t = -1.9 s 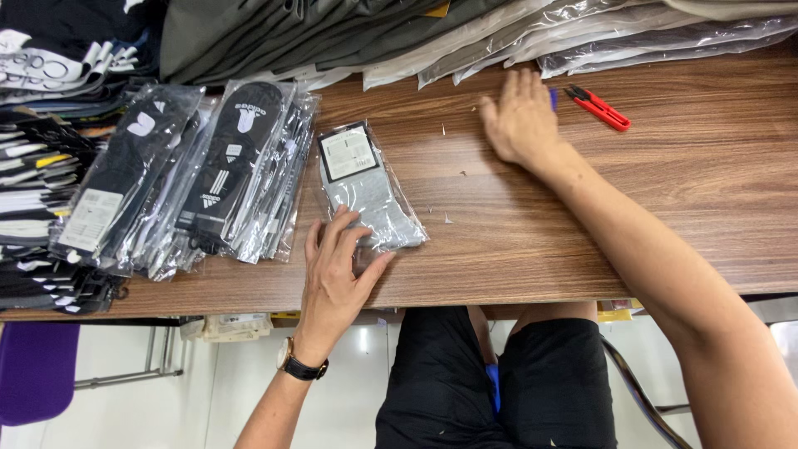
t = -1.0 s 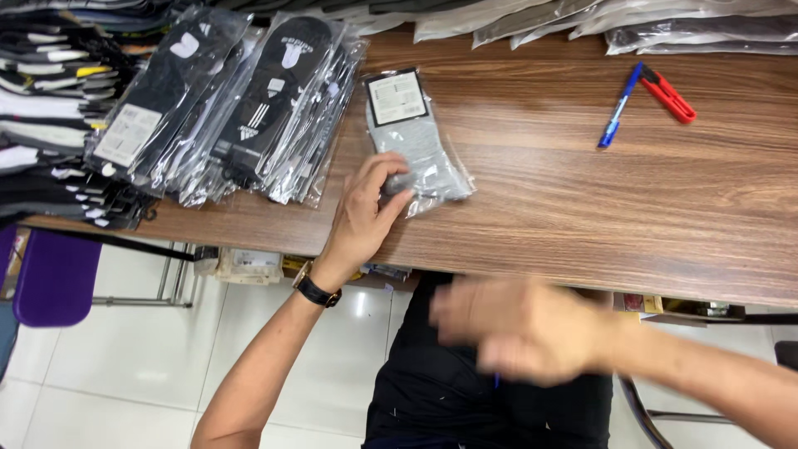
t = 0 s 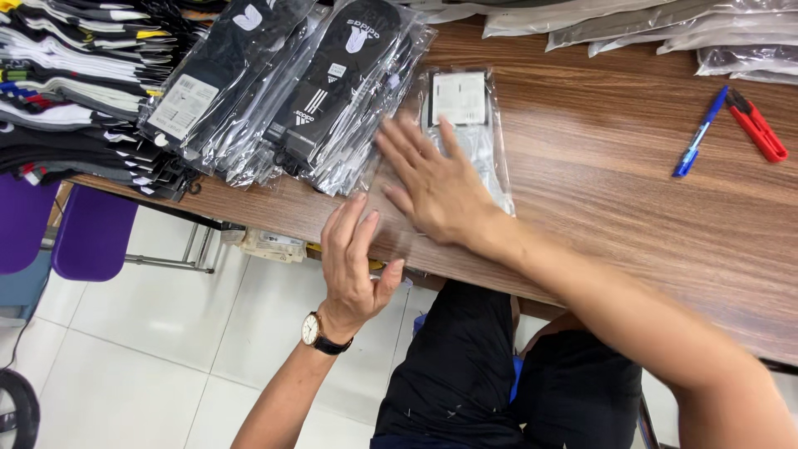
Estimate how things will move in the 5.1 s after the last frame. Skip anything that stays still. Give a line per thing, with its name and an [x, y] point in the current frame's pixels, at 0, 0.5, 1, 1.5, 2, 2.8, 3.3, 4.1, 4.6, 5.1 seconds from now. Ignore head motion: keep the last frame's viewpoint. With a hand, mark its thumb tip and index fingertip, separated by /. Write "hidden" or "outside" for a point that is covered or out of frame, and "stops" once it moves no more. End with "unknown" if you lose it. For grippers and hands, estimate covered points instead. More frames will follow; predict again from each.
grey socks in clear plastic bag: [466, 143] [468, 169] [590, 254] [532, 260] [523, 257] [522, 225] [530, 195] [532, 193] [534, 196] [517, 259]
left hand: [402, 257]/[373, 212] [462, 293]/[449, 230] [509, 284]/[500, 254] [502, 331]/[491, 245] [487, 330]/[504, 306] [493, 307]/[506, 282] [528, 242]/[519, 157] [522, 224]/[518, 147] [530, 234]/[542, 155] [531, 209]/[483, 125]
right hand: [377, 172]/[382, 100] [505, 261]/[488, 168] [620, 242]/[625, 219] [566, 140]/[629, 29] [614, 165]/[577, 121] [582, 242]/[538, 136] [672, 212]/[682, 72] [588, 224]/[556, 147] [569, 233]/[562, 149] [577, 189]/[572, 173]

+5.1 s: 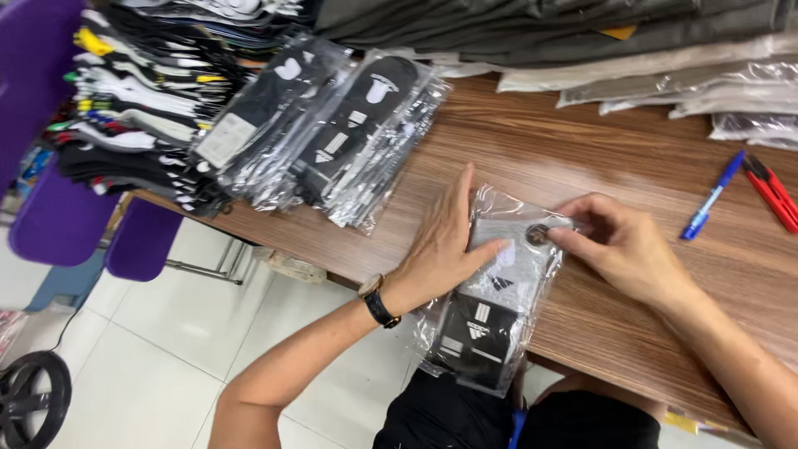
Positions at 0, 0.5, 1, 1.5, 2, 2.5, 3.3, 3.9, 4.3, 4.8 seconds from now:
grey socks in clear plastic bag: [496, 293] [389, 138] [380, 156] [378, 133] stops
white sheet of paper: hidden hidden outside outside outside outside outside [558, 271] [557, 241] [548, 244]
red thread snips: [771, 191] [771, 191] [771, 191] [771, 191] [771, 191] [771, 191] [771, 191] [791, 194] outside outside
blue pen: [713, 195] [713, 195] [713, 195] [713, 195] [713, 195] [713, 195] [713, 195] [713, 195] [724, 176] [762, 181]
left hand: [509, 246]/[470, 167] [303, 189]/[292, 161] [368, 232]/[344, 188] [599, 342]/[623, 277] [635, 333]/[648, 270] [571, 144]/[564, 139] outside [538, 282]/[549, 232] [551, 269]/[574, 210] [550, 432]/[542, 407]
right hand: [558, 230]/[557, 215] [471, 72]/[470, 70] [483, 149]/[498, 104] outside outside outside outside [789, 211]/outside [689, 225]/[706, 193] [780, 218]/outside

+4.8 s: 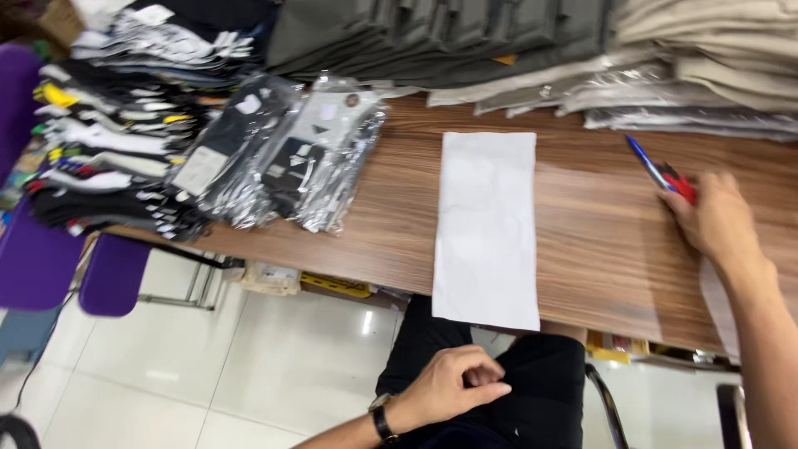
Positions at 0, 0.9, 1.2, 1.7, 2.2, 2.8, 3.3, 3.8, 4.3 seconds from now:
white sheet of paper: [487, 229] [478, 225] [495, 226] [497, 227] [500, 229] [495, 222] [467, 203] [452, 193] [453, 192]
red thread snips: [678, 186] [597, 353] [565, 374] [566, 367] [564, 359] [560, 334] [543, 303] [532, 290] [529, 277]
left hand: [505, 390]/[497, 371] [501, 324]/[512, 319] [529, 328]/[533, 326] [536, 327]/[537, 326] [539, 330]/[538, 325] [538, 315]/[542, 318] [516, 277]/[516, 271] [504, 265]/[506, 260] [506, 267]/[504, 260]
right hand: [665, 193]/[685, 183] [601, 356]/[581, 351] [569, 371]/[545, 367] [569, 362]/[546, 358] [564, 354]/[542, 353] [563, 339]/[541, 339] [546, 305]/[527, 315] [535, 283]/[515, 294] [533, 279]/[517, 294]

